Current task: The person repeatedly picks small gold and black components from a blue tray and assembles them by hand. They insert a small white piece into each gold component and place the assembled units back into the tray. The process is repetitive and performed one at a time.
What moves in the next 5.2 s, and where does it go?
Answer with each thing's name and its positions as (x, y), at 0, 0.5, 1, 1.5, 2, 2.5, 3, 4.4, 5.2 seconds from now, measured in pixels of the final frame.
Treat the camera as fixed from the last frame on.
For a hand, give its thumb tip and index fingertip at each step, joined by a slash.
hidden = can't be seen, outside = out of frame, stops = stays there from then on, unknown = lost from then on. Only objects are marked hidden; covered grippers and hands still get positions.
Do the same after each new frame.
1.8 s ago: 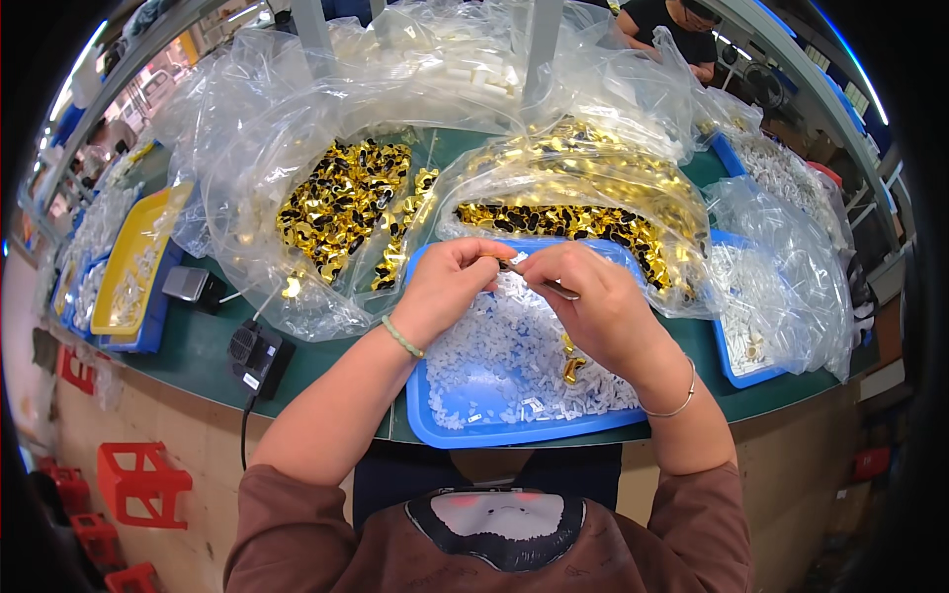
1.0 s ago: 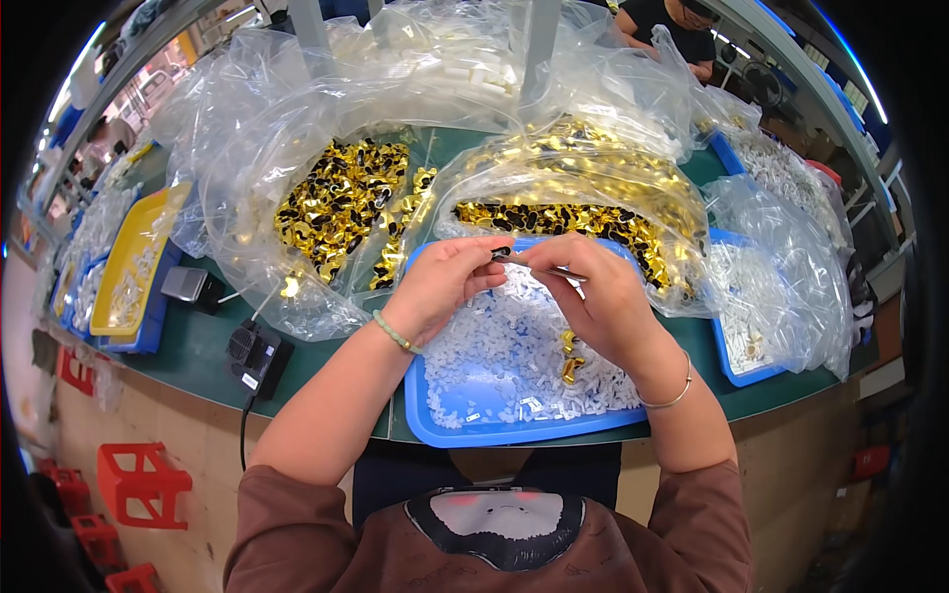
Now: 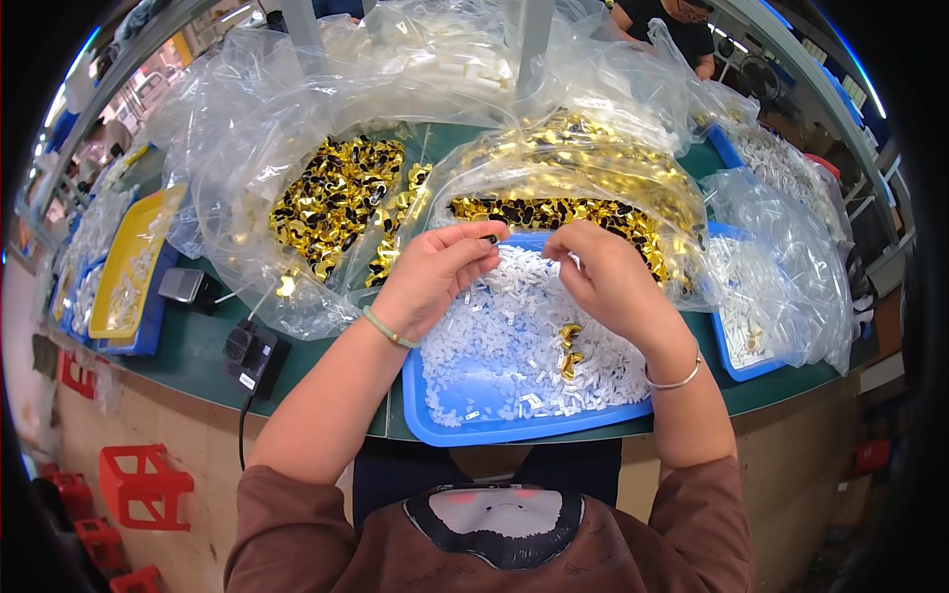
metal tweezers: (555, 258) (544, 290) (540, 292) (537, 293) (543, 285) (549, 260) (548, 258) (544, 269) (548, 268)
gold and black component: (489, 240) (478, 224) hidden hidden hidden hidden hidden hidden hidden
gold and black component: hidden hidden hidden (465, 273) (492, 246) (510, 257) (511, 255) (514, 265) (520, 265)
left hand: (486, 242)/(500, 228) (465, 218)/(490, 217) (455, 217)/(476, 213) (464, 280)/(471, 263) (486, 239)/(502, 230) (495, 252)/(511, 239) (496, 250)/(514, 235) (503, 254)/(526, 247) (505, 255)/(527, 246)
right hand: (564, 257)/(555, 250) (548, 311)/(550, 297) (542, 308)/(543, 292) (539, 309)/(536, 296) (541, 292)/(539, 282) (540, 268)/(539, 263) (538, 266)/(540, 258) (529, 275)/(535, 263) (529, 274)/(536, 257)

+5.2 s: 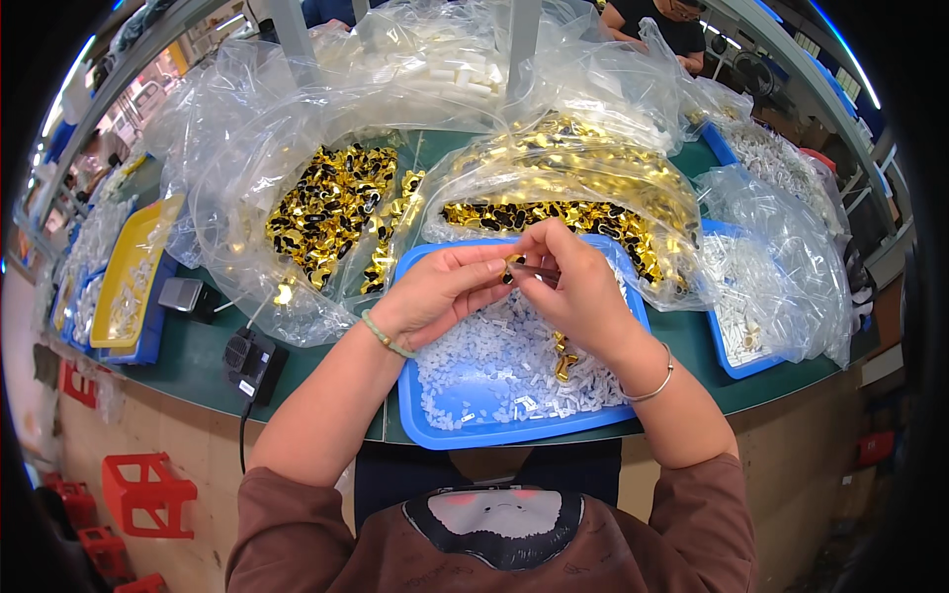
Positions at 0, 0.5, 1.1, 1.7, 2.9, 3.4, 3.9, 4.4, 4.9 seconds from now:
metal tweezers: (540, 271) (537, 277) (563, 262) (579, 231) (551, 258) (538, 272) (540, 273) (524, 327) (556, 246)
gold and black component: (512, 268) (509, 276) (506, 270) (493, 260) (485, 251) (489, 255) (479, 245) (487, 231) (502, 254)
left hand: (496, 260)/(519, 250) (504, 273)/(522, 260) (497, 273)/(518, 256) (487, 256)/(507, 242) (479, 248)/(497, 235) (483, 250)/(498, 240) (475, 245)/(492, 231) (485, 238)/(499, 228) (492, 246)/(515, 235)
right hand: (521, 277)/(527, 261) (528, 284)/(504, 261) (533, 254)/(519, 237) (550, 229)/(541, 223) (523, 266)/(521, 251) (517, 276)/(513, 267) (546, 276)/(537, 268) (523, 339)/(518, 326) (527, 264)/(524, 255)

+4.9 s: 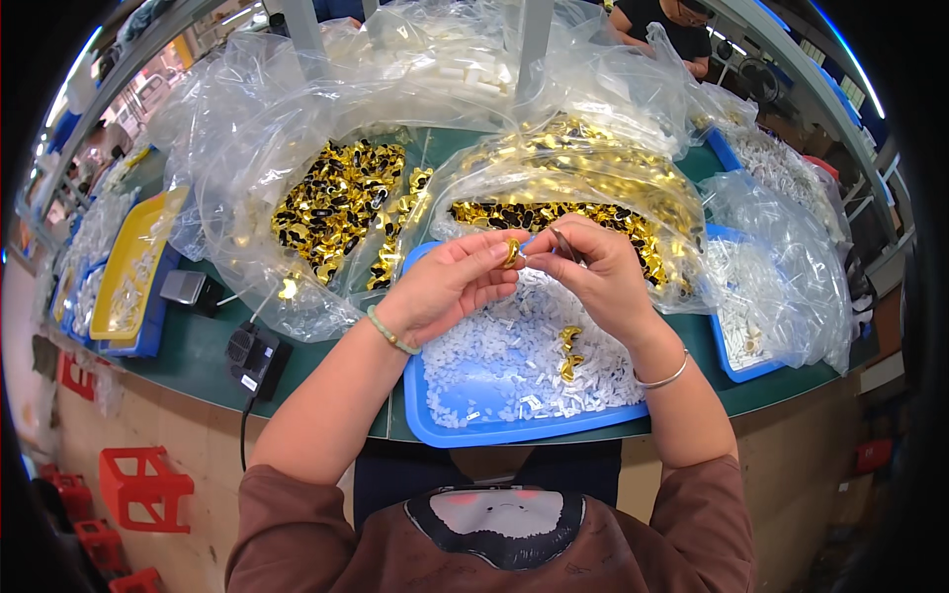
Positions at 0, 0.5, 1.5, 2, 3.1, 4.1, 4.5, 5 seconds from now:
metal tweezers: (565, 246) (563, 244) (569, 247) (568, 248) (524, 313) (545, 259) (541, 292) (549, 276)
gold and black component: (510, 254) (516, 268) (518, 279) (519, 276) hidden hidden hidden hidden
gold and black component: hidden hidden hidden hidden (450, 281) (512, 262) (495, 239) (498, 251)
left hand: (501, 245)/(523, 235) (507, 253)/(530, 250) (515, 272)/(533, 267) (510, 265)/(529, 260) (451, 291)/(460, 271) (499, 255)/(514, 241) (486, 237)/(496, 224) (503, 264)/(507, 241)
right hand: (535, 263)/(532, 254) (531, 267)/(528, 261) (530, 277)/(523, 267) (531, 270)/(520, 256) (528, 330)/(521, 314) (536, 269)/(532, 259) (541, 311)/(538, 297) (532, 289)/(532, 281)

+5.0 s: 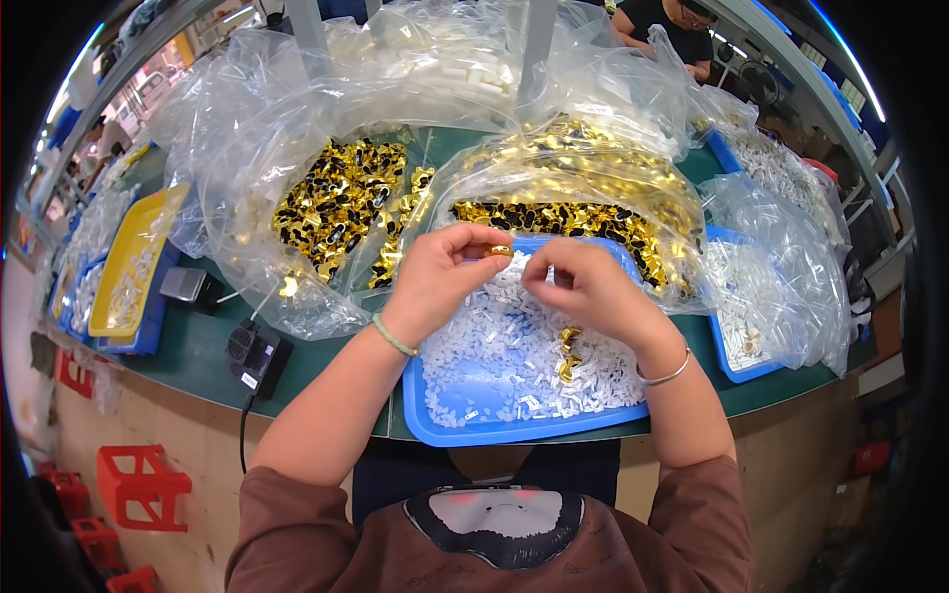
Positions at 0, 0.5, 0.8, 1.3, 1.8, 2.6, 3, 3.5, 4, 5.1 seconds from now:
metal tweezers: (552, 276) (554, 242) (556, 253) (560, 253) (554, 253) (545, 269) (546, 268) (544, 292) (534, 301) (548, 267)
gold and black component: (501, 251) (516, 264) (515, 267) (513, 270) (514, 271) (517, 264) (507, 256) (485, 228) (490, 233) (516, 264)
left hand: (506, 263)/(509, 241) (519, 274)/(522, 241) (520, 277)/(525, 238) (517, 282)/(522, 236) (518, 281)/(523, 238) (518, 275)/(518, 236) (513, 266)/(508, 233) (483, 231)/(489, 212) (481, 229)/(491, 214) (504, 253)/(524, 246)
right hand: (535, 289)/(535, 281) (536, 263)/(535, 261) (538, 267)/(530, 255) (538, 273)/(531, 263) (539, 272)/(530, 261) (538, 273)/(535, 259) (534, 273)/(525, 254) (545, 305)/(543, 292) (534, 310)/(534, 299) (531, 273)/(538, 247)

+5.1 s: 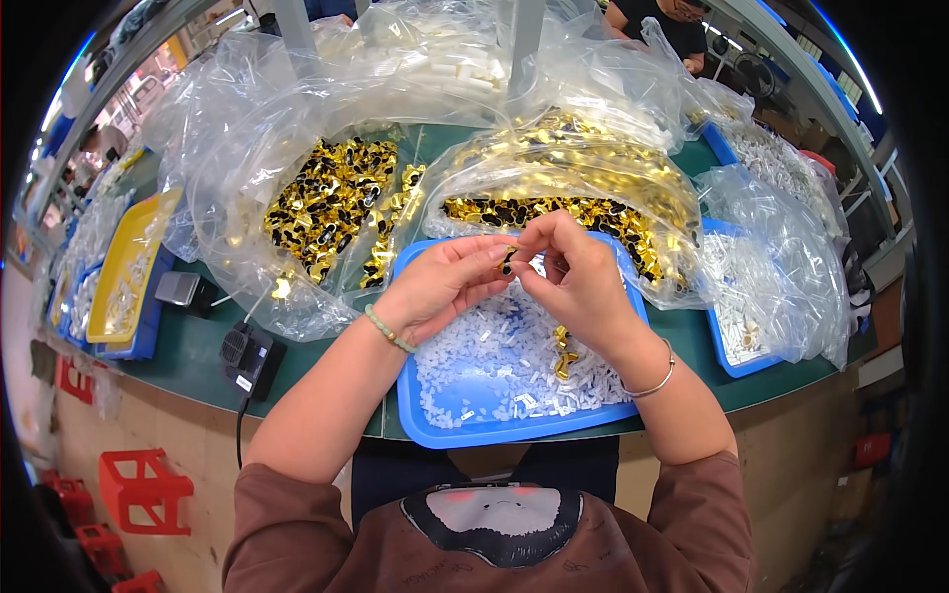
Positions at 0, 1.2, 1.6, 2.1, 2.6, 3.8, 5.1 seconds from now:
metal tweezers: (540, 262) (561, 215) (551, 233) (534, 242) (525, 254) (518, 267) (559, 247)
right hand: (522, 270)/(529, 243) (553, 230)/(540, 224) (533, 243)/(532, 226) (522, 254)/(517, 239) (520, 269)/(512, 256) (520, 280)/(507, 259) (531, 254)/(530, 239)

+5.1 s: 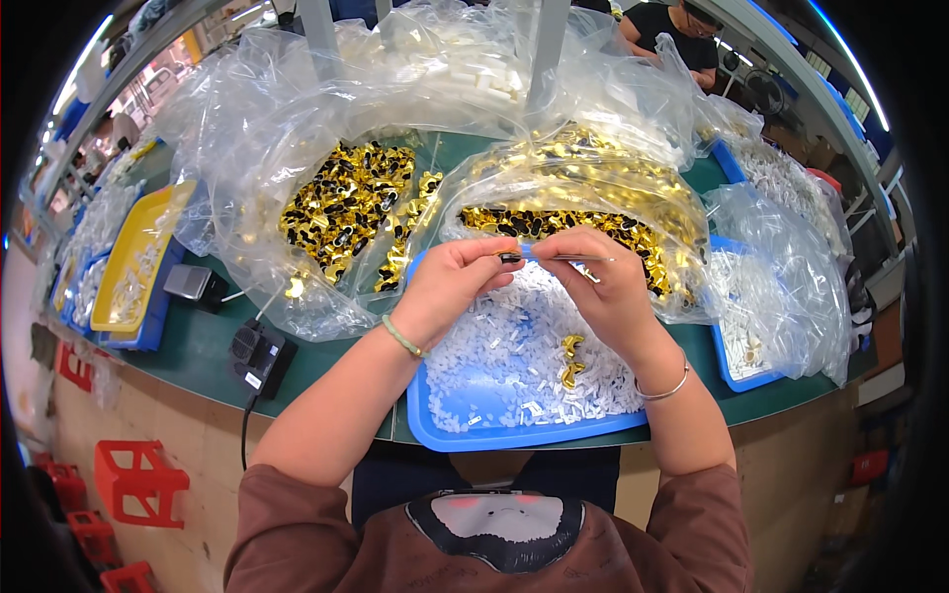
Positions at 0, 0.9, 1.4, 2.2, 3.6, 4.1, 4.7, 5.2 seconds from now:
metal tweezers: (572, 259) (594, 271) (524, 266) (515, 310) (556, 259) (565, 263) (554, 270) (556, 281)
gold and black component: (510, 258) (494, 257) (430, 179) hidden hidden hidden hidden hidden
gold and black component: hidden hidden (431, 296) (439, 293) (517, 262) stops
left hand: (500, 255)/(514, 243) (487, 251)/(504, 243) (413, 196)/(430, 189) (445, 311)/(455, 295) (510, 264)/(520, 241) (517, 271)/(525, 247) (513, 269)/(520, 246) (516, 270)/(516, 245)
right hand: (545, 265)/(545, 250) (552, 267)/(551, 252) (545, 279)/(539, 269) (524, 319)/(514, 302) (539, 269)/(541, 263) (545, 271)/(548, 264) (542, 278)/(546, 264) (539, 280)/(543, 270)

